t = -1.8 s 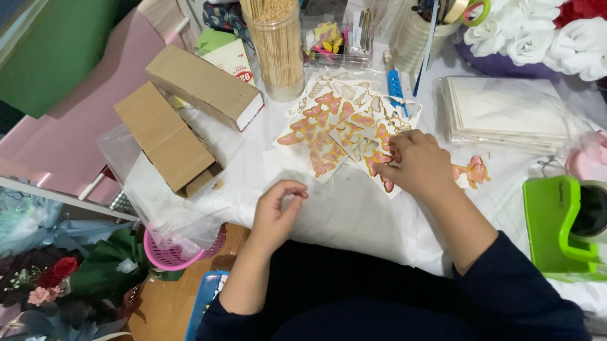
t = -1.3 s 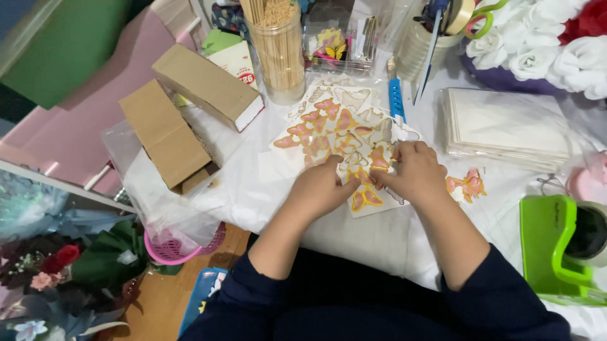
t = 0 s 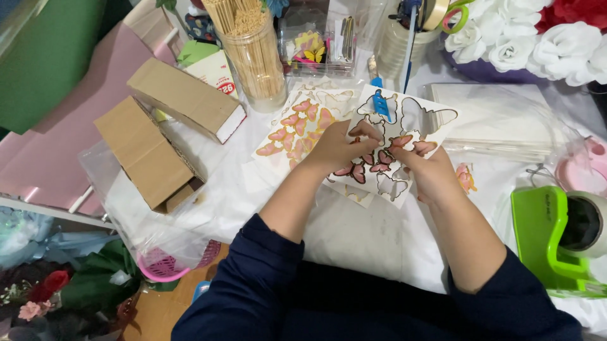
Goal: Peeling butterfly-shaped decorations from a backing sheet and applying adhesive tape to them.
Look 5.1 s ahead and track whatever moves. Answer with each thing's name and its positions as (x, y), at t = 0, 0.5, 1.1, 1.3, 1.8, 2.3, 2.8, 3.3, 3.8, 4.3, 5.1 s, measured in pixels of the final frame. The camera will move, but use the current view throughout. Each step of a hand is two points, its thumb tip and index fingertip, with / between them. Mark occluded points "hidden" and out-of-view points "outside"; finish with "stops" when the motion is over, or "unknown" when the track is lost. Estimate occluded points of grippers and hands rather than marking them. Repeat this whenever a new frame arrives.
partly emptied butterfly backing sheet: (394, 142) (391, 141) (390, 142) (393, 141) (390, 141) (388, 144) (386, 147) (386, 150) (391, 143) (381, 146) (393, 139)
pink paper butterfly: (400, 143) (398, 142) (396, 141) (395, 138) (387, 140) (385, 143) (384, 144) (386, 143) (384, 140) (354, 119) (335, 119)
left hand: (380, 148)/(383, 142) (378, 144)/(380, 139) (375, 143)/(377, 138) (376, 140)/(358, 114) (379, 146)/(366, 138) (382, 149)/(373, 148) (379, 152)/(372, 152) (382, 149)/(375, 150) (379, 143)/(373, 150) (355, 117)/(353, 119) (322, 130)/(341, 121)
right hand: (386, 147)/(396, 146) (385, 150)/(389, 147) (392, 149)/(395, 151) (394, 141)/(393, 145) (393, 148)/(399, 148) (391, 149)/(397, 148) (390, 148)/(390, 151) (392, 145)/(393, 144) (398, 141)/(400, 140) (366, 165)/(378, 143) (357, 174)/(373, 158)

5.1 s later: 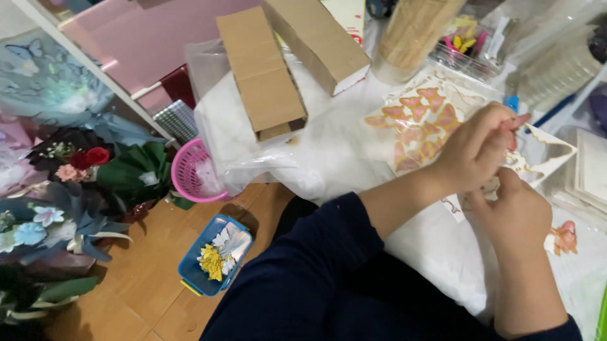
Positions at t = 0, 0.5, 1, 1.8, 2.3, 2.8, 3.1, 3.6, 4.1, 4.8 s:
partly emptied butterfly backing sheet: (507, 166) (495, 161) (487, 172) stops
pink paper butterfly: (520, 123) (337, 154) (347, 169) (346, 169) (348, 168) (349, 168) (363, 146) (547, 123) (539, 130) (541, 146)
left hand: (504, 129)/(516, 128) (344, 152)/(345, 161) (353, 172)/(350, 170) (353, 170)/(350, 170) (354, 171)/(352, 169) (355, 171)/(354, 173) (373, 149)/(379, 154) (555, 123)/(573, 137) (544, 135)/(559, 158) (546, 155)/(562, 172)
right hand: (470, 185)/(494, 177) (423, 171)/(435, 187) (422, 179)/(413, 175) (402, 194)/(391, 183) (413, 184)/(415, 180) (416, 170)/(418, 168) (510, 180)/(503, 188) (540, 176)/(544, 155) (548, 166)/(551, 159) outside/(597, 171)

